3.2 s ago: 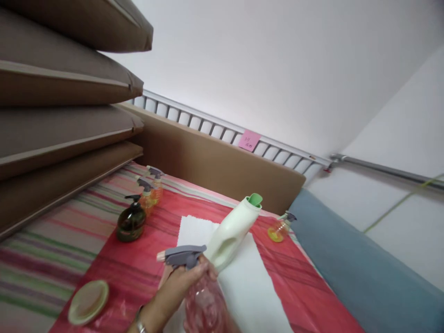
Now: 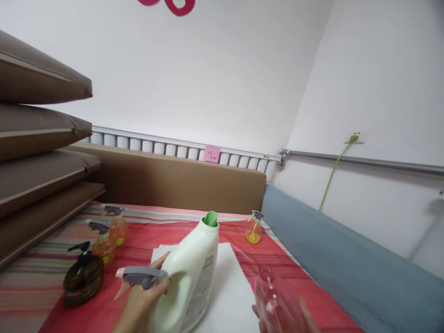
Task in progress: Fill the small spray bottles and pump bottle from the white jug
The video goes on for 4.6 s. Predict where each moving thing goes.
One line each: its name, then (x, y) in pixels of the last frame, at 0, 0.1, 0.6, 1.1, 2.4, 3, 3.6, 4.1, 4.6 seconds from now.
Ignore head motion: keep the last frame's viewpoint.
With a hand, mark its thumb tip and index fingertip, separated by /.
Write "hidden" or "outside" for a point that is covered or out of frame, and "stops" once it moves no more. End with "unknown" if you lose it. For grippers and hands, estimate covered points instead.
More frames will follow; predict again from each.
white detergent jug: (190, 276) (190, 279) (200, 287) (201, 287) (201, 286) (200, 287) (201, 285) (187, 271) (198, 253)
clear pink bottle: hidden (280, 298) (269, 249) (267, 244) (266, 230) (257, 218) (242, 221) (272, 243) (230, 248)
gray spray head with pink trigger: (142, 277) (141, 277) (151, 286) (151, 286) (152, 287) (152, 287) (155, 289) (154, 274) (148, 275)
left hand: (170, 275)/(169, 258) (169, 279)/(169, 260) (174, 293)/(176, 268) (175, 295)/(177, 268) (177, 295)/(178, 268) (176, 295)/(177, 269) (176, 301)/(180, 270) (177, 270)/(175, 254) (180, 267)/(172, 253)

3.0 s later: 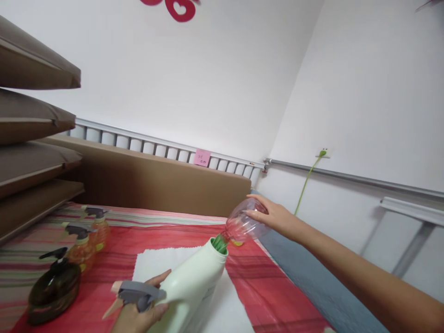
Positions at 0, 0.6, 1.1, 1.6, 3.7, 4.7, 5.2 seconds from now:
white detergent jug: (191, 290) (194, 288) (183, 274) (186, 262) (186, 256) stops
clear pink bottle: (246, 221) (234, 224) (257, 244) (217, 250) outside (175, 327) (170, 332)
gray spray head with pink trigger: (139, 294) (142, 296) (142, 280) (136, 281) (61, 283) (121, 280) (121, 278)
left hand: (165, 300)/(166, 274) (165, 306)/(168, 275) (167, 275)/(165, 258) (170, 271)/(161, 258) (91, 260)/(115, 242) (141, 268)/(160, 265) (143, 268)/(159, 275)
right hand: (246, 210)/(246, 197) (235, 229)/(225, 197) (270, 236)/(258, 243) (228, 252)/(222, 254) (212, 316)/(196, 320) (198, 299)/(181, 311) (189, 308)/(167, 328)

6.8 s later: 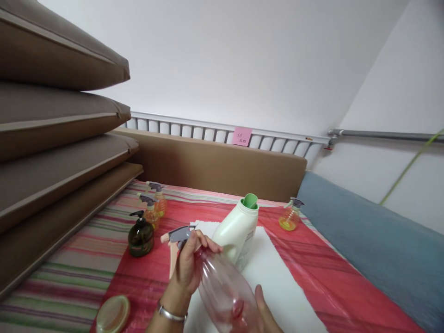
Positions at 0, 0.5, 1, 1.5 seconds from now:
clear pink bottle: (228, 292) (231, 290) (227, 292) (184, 293)
left hand: (196, 230)/(205, 247) (201, 231)/(207, 247) (210, 241)/(214, 245) (196, 260)/(202, 261)
right hand: (251, 283)/(222, 288) (243, 297)/(229, 274) (234, 290)/(220, 272) unknown

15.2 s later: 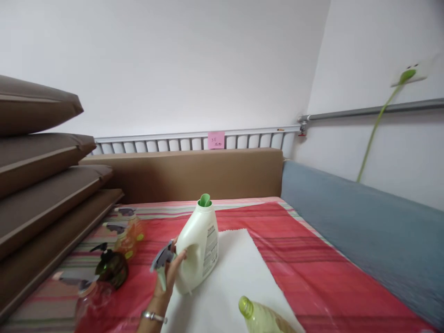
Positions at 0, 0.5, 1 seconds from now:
white detergent jug: (198, 247) (199, 261) (199, 261)
gray spray head with green trigger: (162, 260) (108, 304) (146, 329)
left hand: (184, 248)/(183, 240) (140, 271)/(150, 254) (180, 302)/(183, 274)

